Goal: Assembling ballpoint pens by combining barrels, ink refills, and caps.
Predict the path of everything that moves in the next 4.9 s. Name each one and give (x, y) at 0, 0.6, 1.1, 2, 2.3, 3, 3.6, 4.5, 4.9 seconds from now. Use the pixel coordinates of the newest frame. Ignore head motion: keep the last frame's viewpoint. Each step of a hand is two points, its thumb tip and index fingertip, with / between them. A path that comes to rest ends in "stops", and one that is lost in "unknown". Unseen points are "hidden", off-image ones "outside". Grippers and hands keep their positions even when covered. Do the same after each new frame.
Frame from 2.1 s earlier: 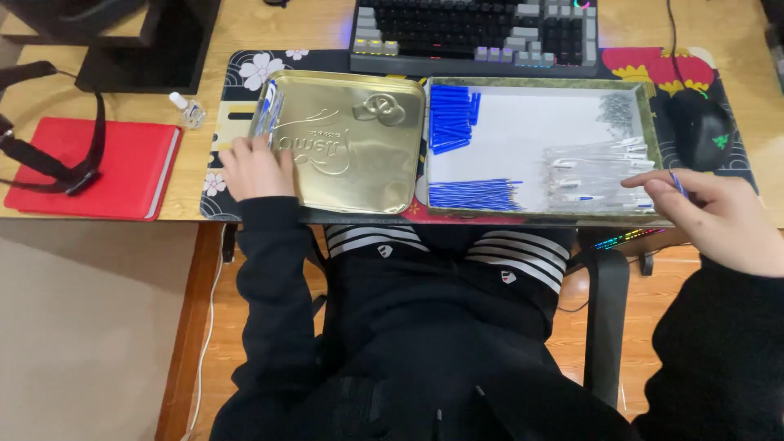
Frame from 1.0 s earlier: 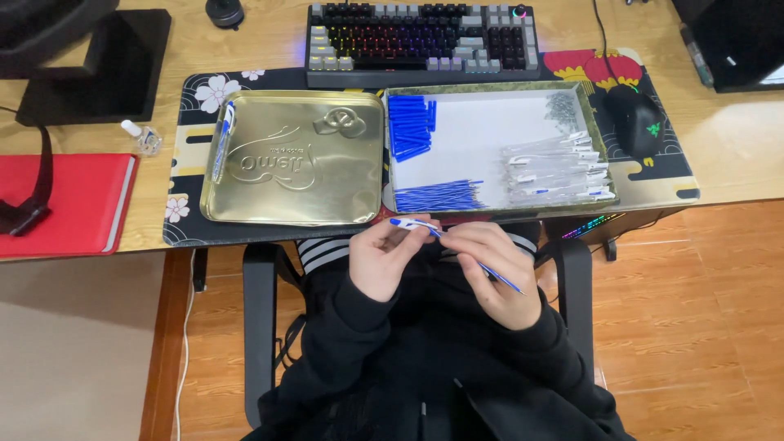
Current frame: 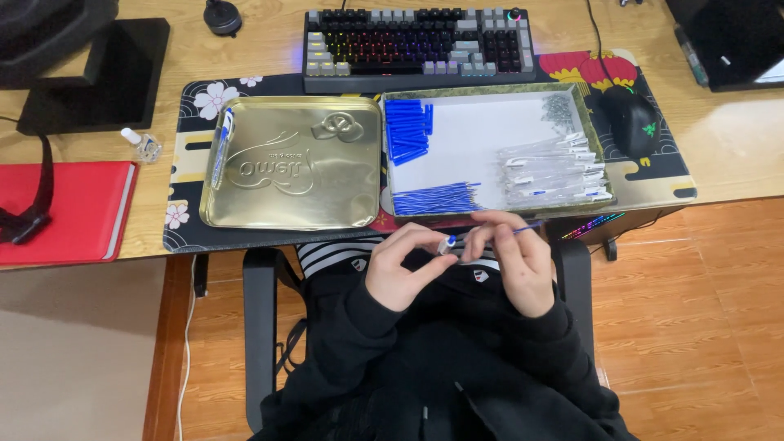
clear pen barrel with white clip: (443, 246) (466, 266) (469, 261) (467, 263) (467, 264) (449, 248) (374, 212) (555, 103) (501, 133)
blue ink refill: (505, 233) (516, 250) (432, 129) (415, 114) (414, 116) (412, 119) (419, 228) (584, 99) (511, 142)
blue pen plunger cap: (451, 241) (484, 248) (429, 122) stops
left hand: (456, 255)/(448, 239) (467, 271)/(471, 265) (468, 270)/(473, 260) (466, 270)/(470, 263) (466, 272)/(472, 263) (451, 256)/(456, 239) (352, 207)/(348, 197) (405, 219)/(409, 217) (402, 218)/(402, 211)
right hand: (503, 226)/(470, 220) (498, 233)/(482, 238) (427, 132)/(425, 120) (418, 130)/(416, 127) (419, 133)/(415, 128) (415, 130)/(416, 123) (416, 235)/(395, 215) (555, 93)/(548, 94) (473, 143)/(465, 142)

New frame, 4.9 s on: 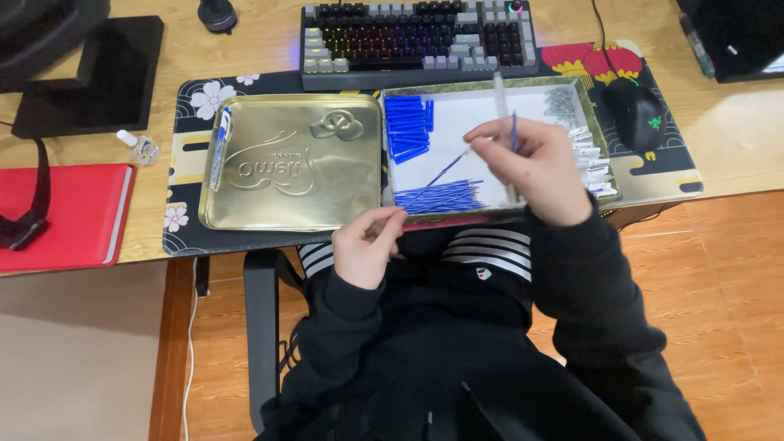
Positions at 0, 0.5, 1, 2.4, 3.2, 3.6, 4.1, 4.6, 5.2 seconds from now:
clear pen barrel with white clip: (505, 132) (592, 61) (580, 74) (568, 148) (574, 150) stops
clear pen barrel with white clip: (219, 147) (219, 147) (219, 147) (219, 147) (220, 140) (239, 158) (443, 215) (463, 251) (437, 224)
blue ink refill: (514, 141) (596, 66) (584, 80) (594, 125) (606, 113) (609, 108) (556, 201) (507, 228) (497, 253)
left hand: (403, 219)/(403, 211) (407, 197)/(405, 199) (452, 210)/(432, 189) (375, 193)/(363, 158) (260, 175)/(236, 166) (238, 181)/(229, 172) (410, 239)/(427, 211) (461, 257)/(468, 240) (435, 234)/(435, 222)
right hand: (475, 142)/(467, 141) (574, 82)/(593, 81) (571, 91)/(591, 90) (578, 151)/(579, 144) (582, 124)/(584, 125) (593, 112)/(589, 128) (527, 203)/(513, 183) (488, 226)/(469, 206) (480, 242)/(459, 228)

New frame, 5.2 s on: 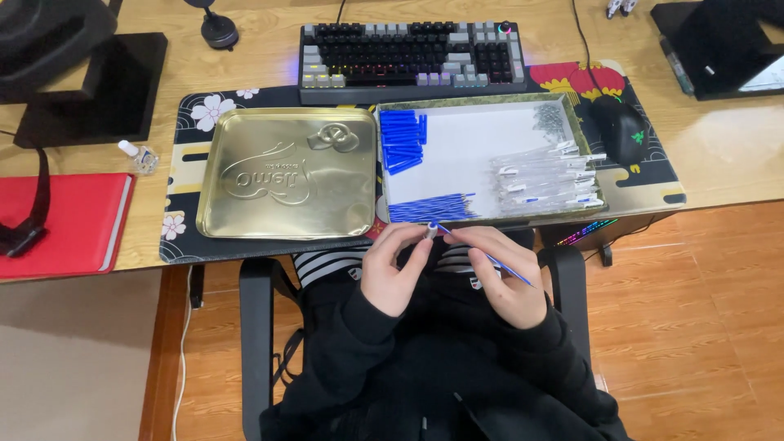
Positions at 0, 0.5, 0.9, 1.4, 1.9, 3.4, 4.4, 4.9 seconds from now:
clear pen barrel with white clip: (430, 230) (421, 231) (415, 230) (436, 252) (453, 258) (439, 265) (504, 144) (506, 152)
blue ink refill: (488, 257) (475, 268) (467, 265) (492, 249) (485, 260) (435, 131) (533, 146) (512, 190)
blue pen plunger cap: hidden hidden hidden (433, 250) (465, 256) (424, 128) stops
left hand: (429, 241)/(429, 229) (431, 241)/(426, 227) (420, 239)/(416, 227) (446, 257)/(438, 242) (457, 268)/(453, 252) (440, 260)/(445, 229) (416, 237)/(417, 227) (413, 236)/(417, 227)
right hand: (471, 247)/(451, 233) (455, 252)/(438, 240) (448, 252)/(435, 239) (470, 246)/(445, 257) (453, 256)/(445, 246) (420, 137)/(417, 135) (485, 154)/(486, 148) (465, 182)/(452, 176)

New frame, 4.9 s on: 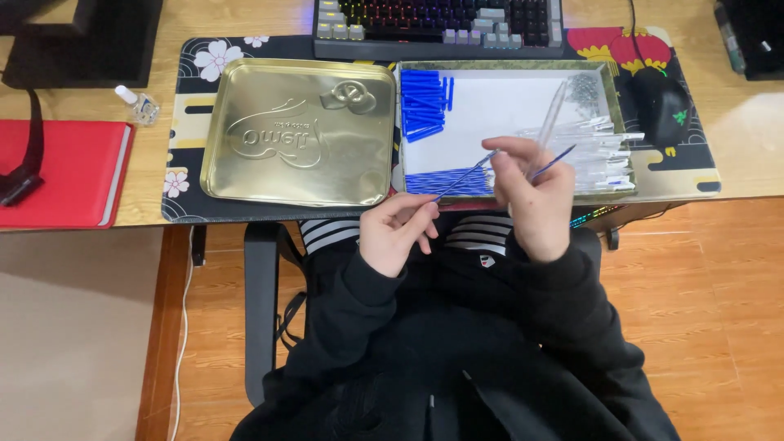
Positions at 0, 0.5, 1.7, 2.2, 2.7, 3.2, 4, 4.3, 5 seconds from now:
clear pen barrel with white clip: (549, 123) (698, 70) (592, 140) (585, 147) hidden hidden hidden hidden hidden
blue ink refill: (549, 165) (689, 113) (622, 120) (613, 141) (449, 159) (439, 171) hidden hidden hidden
blue ink refill: (463, 178) (473, 176) (445, 169) (445, 169) (445, 169) hidden hidden hidden hidden
left hand: (434, 208)/(438, 199) (430, 203)/(433, 189) (421, 198)/(428, 186) (428, 201)/(432, 187) (431, 208)/(438, 194) (401, 201)/(395, 194) (375, 214)/(371, 208) (411, 211)/(411, 185) (406, 207)/(419, 194)
right hand: (497, 154)/(483, 146) (612, 103)/(605, 105) (606, 141)/(610, 126) (602, 169)/(602, 162) (464, 156)/(458, 156) (444, 173)/(446, 168) (465, 229)/(456, 180) (688, 197)/(675, 176) (648, 205)/(640, 180)

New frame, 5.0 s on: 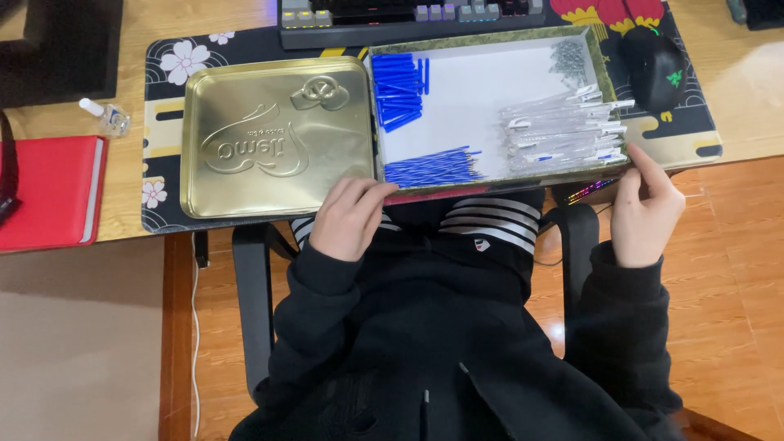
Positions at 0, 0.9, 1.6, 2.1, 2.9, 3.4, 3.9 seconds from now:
clear pen barrel with white clip: (586, 110) (586, 110) (586, 110) (586, 110) (586, 110) (583, 111) (577, 134)
left hand: (382, 198)/(393, 184) (349, 214)/(343, 200) (389, 203)/(380, 179) (384, 206)/(380, 179) (374, 197)/(373, 178) (375, 198)/(375, 179) (371, 194)/(375, 171)
right hand: (638, 174)/(628, 149) (634, 173)/(621, 149) (633, 173)/(624, 149) (629, 174)/(621, 150) (673, 136)/(659, 124) (623, 109)/(617, 99) (610, 121)/(604, 109)

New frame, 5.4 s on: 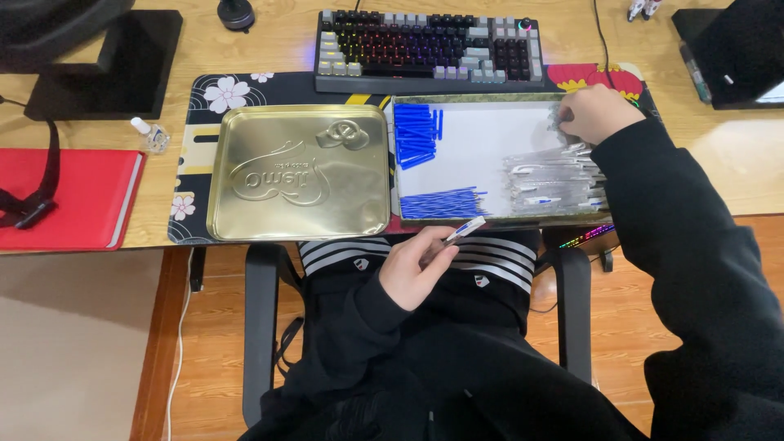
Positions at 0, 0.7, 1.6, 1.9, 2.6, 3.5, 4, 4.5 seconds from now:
clear pen barrel with white clip: (453, 236) (452, 233) (456, 242) (453, 249) (445, 257) (446, 256) (442, 252) (450, 258)
left hand: (453, 252)/(456, 234) (449, 246)/(456, 234) (453, 256)/(463, 230) (454, 254)/(462, 244) (460, 257)/(467, 246) (458, 257)/(468, 241) (457, 255)/(465, 235) (462, 265)/(462, 252)
right hand: (565, 120)/(562, 124) (561, 129)/(560, 124) (565, 107)/(556, 102) (524, 148)/(515, 140) (462, 253)/(448, 256) (480, 251)/(469, 251) (474, 254)/(462, 251) (432, 203)/(433, 192)

